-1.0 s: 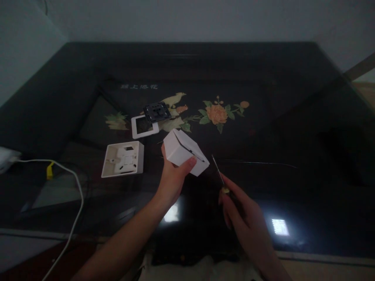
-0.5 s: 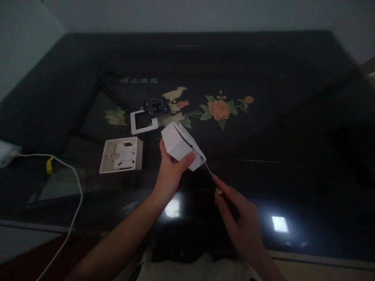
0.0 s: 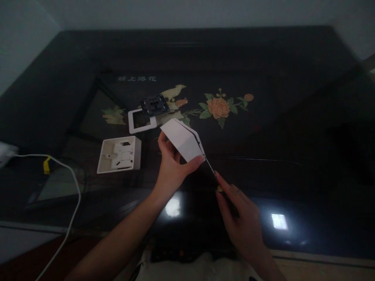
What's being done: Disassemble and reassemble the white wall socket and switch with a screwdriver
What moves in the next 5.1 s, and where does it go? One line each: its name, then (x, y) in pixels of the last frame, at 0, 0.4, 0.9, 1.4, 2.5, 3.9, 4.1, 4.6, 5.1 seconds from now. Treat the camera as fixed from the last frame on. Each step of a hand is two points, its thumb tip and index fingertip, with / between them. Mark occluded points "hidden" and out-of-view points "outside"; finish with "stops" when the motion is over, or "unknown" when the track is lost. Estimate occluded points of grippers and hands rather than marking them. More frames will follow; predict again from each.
white switch box with dark mechanism: (182, 141) (181, 140) (183, 138) (176, 138) (185, 158) (204, 168) (217, 170) (215, 171) (213, 170)
black and yellow screwdriver: (220, 189) (218, 188) (210, 184) (205, 178) (215, 168) hidden hidden hidden hidden
white square cover frame: (190, 136) (189, 133) (191, 128) (182, 126) (194, 151) (208, 160) (218, 160) (215, 162) (214, 158)
white rocker button: hidden hidden hidden hidden hidden (217, 160) (228, 157) (223, 158) (223, 155)
white rocker button: hidden hidden hidden hidden hidden (200, 154) (208, 155) (206, 160) (204, 154)
left hand: (206, 157)/(172, 130) (202, 156)/(170, 130) (199, 154)/(169, 130) (194, 151)/(163, 128) (192, 165)/(176, 130) (200, 182)/(184, 134) (212, 185)/(198, 141) (224, 192)/(203, 141) (214, 188)/(194, 136)
right hand: (220, 194)/(213, 173) (217, 192)/(211, 172) (209, 188)/(202, 164) (201, 181)/(199, 161) (216, 170)/(211, 159) (202, 189)/(226, 141) (223, 180)/(247, 139) (221, 177)/(230, 147) (225, 174)/(232, 153)

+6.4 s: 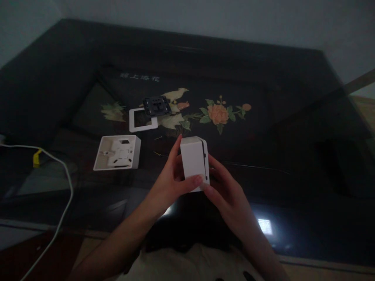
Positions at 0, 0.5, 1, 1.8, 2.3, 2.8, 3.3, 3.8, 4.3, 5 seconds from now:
white switch box with dark mechanism: (194, 163) (202, 163) (204, 165) (203, 164) (200, 169) (184, 165) (184, 167) (175, 173) (155, 165) (125, 156)
white square cover frame: (206, 160) (217, 163) (220, 164) (220, 164) (219, 163) (212, 162) (274, 129) (231, 155) (206, 126) (180, 122)
white rocker button: hidden hidden hidden hidden hidden hidden hidden (188, 171) (166, 161) (134, 149)
white rocker button: hidden hidden hidden hidden hidden hidden hidden (182, 157) (153, 148) (117, 138)
left hand: (205, 175)/(181, 137) (212, 190)/(185, 134) (215, 195)/(190, 133) (216, 191)/(185, 134) (213, 194)/(187, 139) (202, 183)/(171, 137) (194, 179)/(172, 143) (182, 196)/(165, 141) (131, 170)/(150, 141) (88, 159)/(105, 130)
right hand: (201, 186)/(203, 155) (211, 189)/(207, 155) (211, 192)/(212, 155) (211, 191)/(205, 157) (218, 182)/(215, 157) (228, 169)/(219, 164) (277, 127)/(280, 123) (241, 145)/(236, 154) (217, 119)/(209, 130) (180, 137)/(177, 128)

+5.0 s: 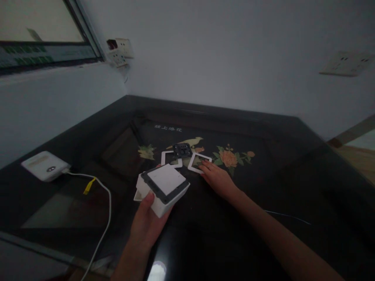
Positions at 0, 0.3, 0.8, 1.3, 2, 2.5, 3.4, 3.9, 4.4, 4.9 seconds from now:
white switch box with dark mechanism: (163, 189) (172, 193) (220, 200) (221, 209) (220, 211) (219, 211) (219, 211) (219, 210) (216, 212) (217, 212)
black and yellow screwdriver: (247, 204) (247, 204) (247, 204) (247, 204) (247, 204) (247, 204) (247, 204) (244, 199) (268, 210) (272, 218)
white square cover frame: (200, 164) (201, 167) (205, 166) (205, 166) (200, 167) (195, 153) (167, 151) stops
white rocker button: (172, 183) (184, 189) (231, 201) (229, 209) (225, 209) (225, 209) (225, 209) (224, 209) (221, 211) (221, 211)
white rocker button: (162, 174) (173, 180) (225, 187) (216, 206) (214, 208) (213, 205) (213, 205) (213, 209) (210, 210) (210, 211)
left hand: (150, 188)/(153, 167) (176, 197)/(162, 169) (230, 209)/(212, 171) (222, 235)/(227, 187) (219, 236)/(227, 192) (221, 213)/(220, 192) (217, 210)/(221, 193) (220, 217)/(223, 195) (219, 231)/(225, 197) (221, 232)/(223, 195)
right hand: (199, 176)/(197, 168) (199, 180)/(194, 172) (228, 228)/(227, 186) (230, 229)/(225, 191) (203, 171)/(203, 166) (198, 164)/(198, 159) (208, 148)/(204, 150) (250, 196)/(248, 197) (264, 213)/(259, 207) (271, 223)/(264, 216)

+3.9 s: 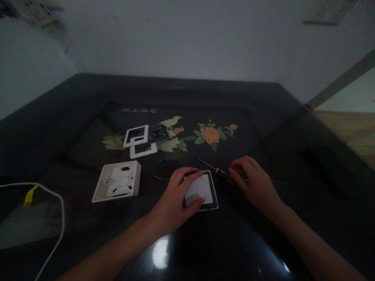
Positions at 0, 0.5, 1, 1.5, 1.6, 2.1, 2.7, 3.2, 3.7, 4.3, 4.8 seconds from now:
black and yellow screwdriver: (225, 175) (250, 181) (253, 190) (250, 189) (250, 188) (240, 188) (245, 187) (245, 188) (242, 194) (247, 193) (254, 195)
left hand: (200, 198)/(203, 174) (201, 213)/(204, 177) (203, 213)/(202, 174) (204, 211)/(202, 176) (204, 211)/(202, 176) (205, 208)/(203, 176) (199, 219)/(198, 168) (199, 214)/(198, 174) (198, 216)/(198, 174) (198, 217)/(201, 176) (199, 213)/(200, 172)
right hand: (231, 170)/(230, 172) (246, 185)/(241, 180) (253, 195)/(246, 189) (256, 194)/(244, 191) (254, 191)/(244, 191) (240, 187)/(231, 185) (253, 187)/(238, 186) (248, 187)/(238, 182) (239, 195)/(231, 191) (250, 194)/(239, 186) (259, 198)/(244, 187)

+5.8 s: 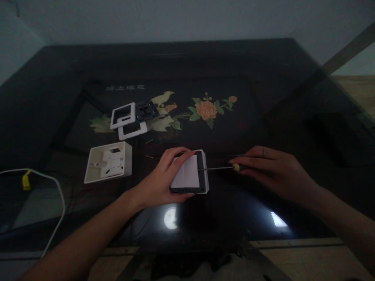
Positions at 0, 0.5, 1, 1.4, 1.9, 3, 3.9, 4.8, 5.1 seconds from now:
white switch box with dark mechanism: (189, 173) (194, 176) (195, 177) (194, 176) (194, 176) (194, 176) (203, 165) (198, 164) (199, 166)
black and yellow screwdriver: (241, 167) (237, 165) (237, 161) (239, 160) (242, 159) (242, 165) (232, 180) (249, 198) (251, 200)
white rocker button: (192, 171) (105, 105) (105, 105) (105, 105) hidden (174, 132) stops
white rocker button: (179, 174) (186, 178) (187, 178) (185, 174) (185, 174) (185, 174) (198, 168) (199, 167) (202, 169)
left hand: (193, 195)/(197, 153) (198, 201)/(204, 156) (200, 204)/(203, 155) (136, 127)/(142, 123) unknown
right hand: (239, 168)/(227, 164) (237, 166)/(227, 161) (235, 164)/(227, 158) (238, 163)/(231, 156) (244, 164)/(235, 157) (244, 168)/(233, 162) (228, 182)/(219, 182) (255, 202)/(241, 190) (272, 211)/(244, 195)

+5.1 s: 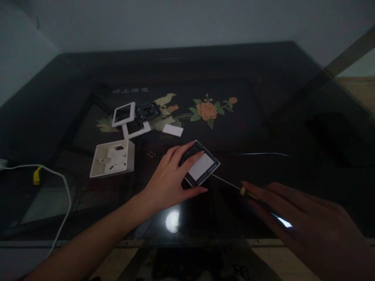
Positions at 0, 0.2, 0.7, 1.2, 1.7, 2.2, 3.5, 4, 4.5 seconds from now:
black and yellow screwdriver: (248, 194) (245, 193) (242, 195) (230, 196) (241, 172) (235, 164) (264, 142) (260, 146) (253, 150)
white rocker button: (201, 166) (202, 167) (202, 167) (205, 162) (180, 136) (179, 144) (176, 141) stops
left hand: (205, 190)/(204, 152) (207, 195)/(210, 154) (202, 175)/(212, 153) (198, 170)/(212, 153) (174, 141)/(181, 136) (174, 148)/(183, 134) (192, 187)/(204, 155) (198, 191)/(201, 148) (199, 190)/(201, 148)
right hand: (267, 204)/(242, 191) (286, 209)/(245, 192) (252, 199)/(239, 189) (231, 198)/(223, 191) (240, 174)/(234, 168) (238, 174)/(232, 156) (287, 130)/(311, 127) (269, 133)/(297, 131) (257, 149)/(293, 132)

